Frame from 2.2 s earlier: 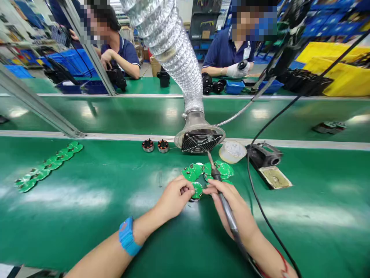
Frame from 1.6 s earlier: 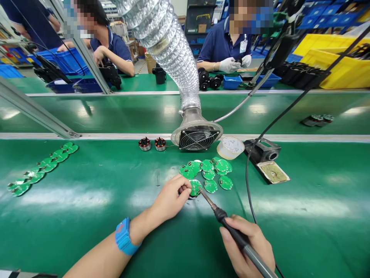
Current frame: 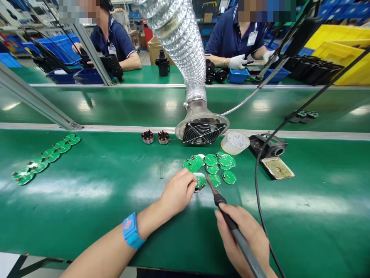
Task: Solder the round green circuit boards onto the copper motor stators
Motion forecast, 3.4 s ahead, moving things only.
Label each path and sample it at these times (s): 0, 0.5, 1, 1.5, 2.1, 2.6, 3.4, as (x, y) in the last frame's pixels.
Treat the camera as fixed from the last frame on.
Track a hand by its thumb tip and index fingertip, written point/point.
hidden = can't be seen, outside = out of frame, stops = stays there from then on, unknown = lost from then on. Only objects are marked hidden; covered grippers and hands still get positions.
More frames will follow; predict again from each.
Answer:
soldering iron: (232, 225) (206, 193) (206, 189) (210, 189) (240, 212) (242, 226) (238, 228)
left hand: (191, 181)/(194, 188) (188, 185)/(188, 167) (185, 180)/(187, 185) (192, 183)/(193, 187) (191, 182)/(191, 188) stops
right hand: (217, 210)/(212, 204) (199, 188)/(193, 170) (199, 185)/(193, 169) (201, 183)/(196, 172) (224, 202)/(222, 183) (225, 213)/(219, 206) (224, 216)/(218, 206)

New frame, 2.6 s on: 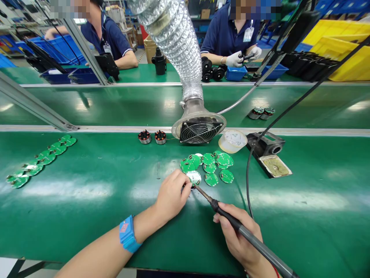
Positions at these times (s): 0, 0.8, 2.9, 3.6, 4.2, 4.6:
soldering iron: (238, 226) (234, 228) (205, 179) (205, 190) stops
left hand: (187, 181)/(188, 188) (186, 181)/(187, 188) (189, 188)/(192, 172) (191, 195)/(191, 170) (189, 195)/(191, 172) (194, 189)/(194, 173)
right hand: (221, 214)/(215, 206) (220, 216)/(214, 207) (195, 191)/(192, 168) (200, 188)/(186, 174) (202, 194)/(190, 174) (203, 193)/(191, 172)

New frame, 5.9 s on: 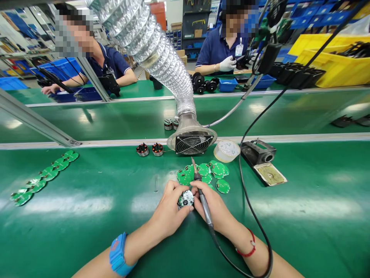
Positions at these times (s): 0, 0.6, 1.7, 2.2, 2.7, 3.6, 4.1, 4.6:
soldering iron: (202, 197) (200, 202) hidden hidden (194, 194) (199, 208) (212, 207) (238, 180)
round green circuit board: (186, 199) (183, 203) hidden hidden (187, 208) (185, 203) (184, 205) (112, 166)
copper motor stator: (185, 204) (181, 208) hidden hidden (185, 210) (185, 207) (185, 208) (116, 168)

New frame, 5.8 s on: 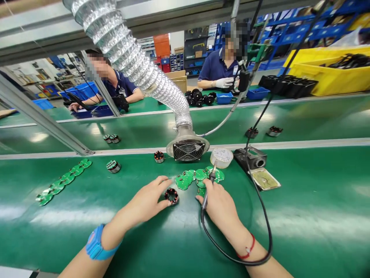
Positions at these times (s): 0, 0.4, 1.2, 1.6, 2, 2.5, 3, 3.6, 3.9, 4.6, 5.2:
soldering iron: (208, 189) (206, 189) (193, 195) (196, 194) (198, 191) (203, 196) (227, 201) (219, 199) (219, 200) (221, 201) (193, 197)
copper motor stator: (172, 196) (175, 197) (181, 201) (183, 200) (183, 198) (186, 200) (186, 200) (187, 199) (187, 199) (187, 200) (180, 199)
round green circuit board: (201, 193) (199, 194) (185, 194) (188, 195) (184, 194) (188, 193) (188, 194) (189, 193) (189, 193) (189, 194) (183, 192)
left hand: (167, 203)/(175, 184) (172, 203)/(176, 192) (181, 203)/(182, 205) (185, 198)/(186, 201) (189, 197)/(188, 199) (184, 193)/(185, 196) (183, 191)/(183, 196) (182, 191)/(182, 196) (182, 191)/(182, 196) (182, 191)/(182, 196) (172, 196)/(174, 199)
right hand: (201, 196)/(201, 184) (200, 197)/(198, 186) (191, 199)/(179, 188) (191, 201)/(183, 186) (189, 192)/(184, 184) (194, 191)/(188, 184) (211, 195)/(204, 193) (206, 193)/(201, 195) (206, 193)/(201, 195) (206, 194)/(201, 189) (187, 198)/(180, 183)

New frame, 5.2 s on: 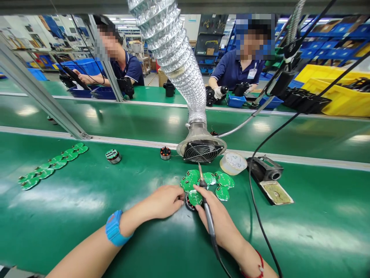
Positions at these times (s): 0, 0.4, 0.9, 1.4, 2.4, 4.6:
soldering iron: (206, 205) (206, 206) (207, 207) (224, 209) (232, 246) hidden
copper motor stator: (273, 139) (273, 139) (273, 139) (273, 139) (273, 139) (162, 128)
left hand: (181, 199)/(182, 203) (191, 197)/(193, 204) (190, 194)/(193, 201) (190, 199)/(191, 202) (190, 196)/(190, 204) (160, 134)/(156, 129)
right hand: (198, 204)/(193, 186) (197, 205)/(192, 186) (198, 204)/(191, 194) (214, 201)/(207, 188) (218, 232)/(215, 227) unknown

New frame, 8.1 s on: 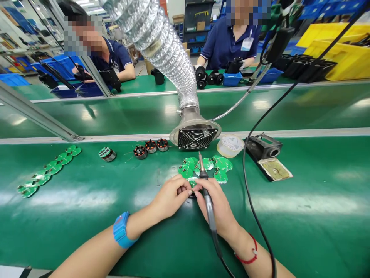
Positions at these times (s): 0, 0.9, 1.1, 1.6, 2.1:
soldering iron: (206, 193) (241, 234) (236, 242) (222, 241) (220, 240)
right hand: (199, 190)/(193, 180) (226, 223)/(222, 212) (221, 229)/(218, 222) (211, 227)/(204, 220) (209, 226)/(202, 219)

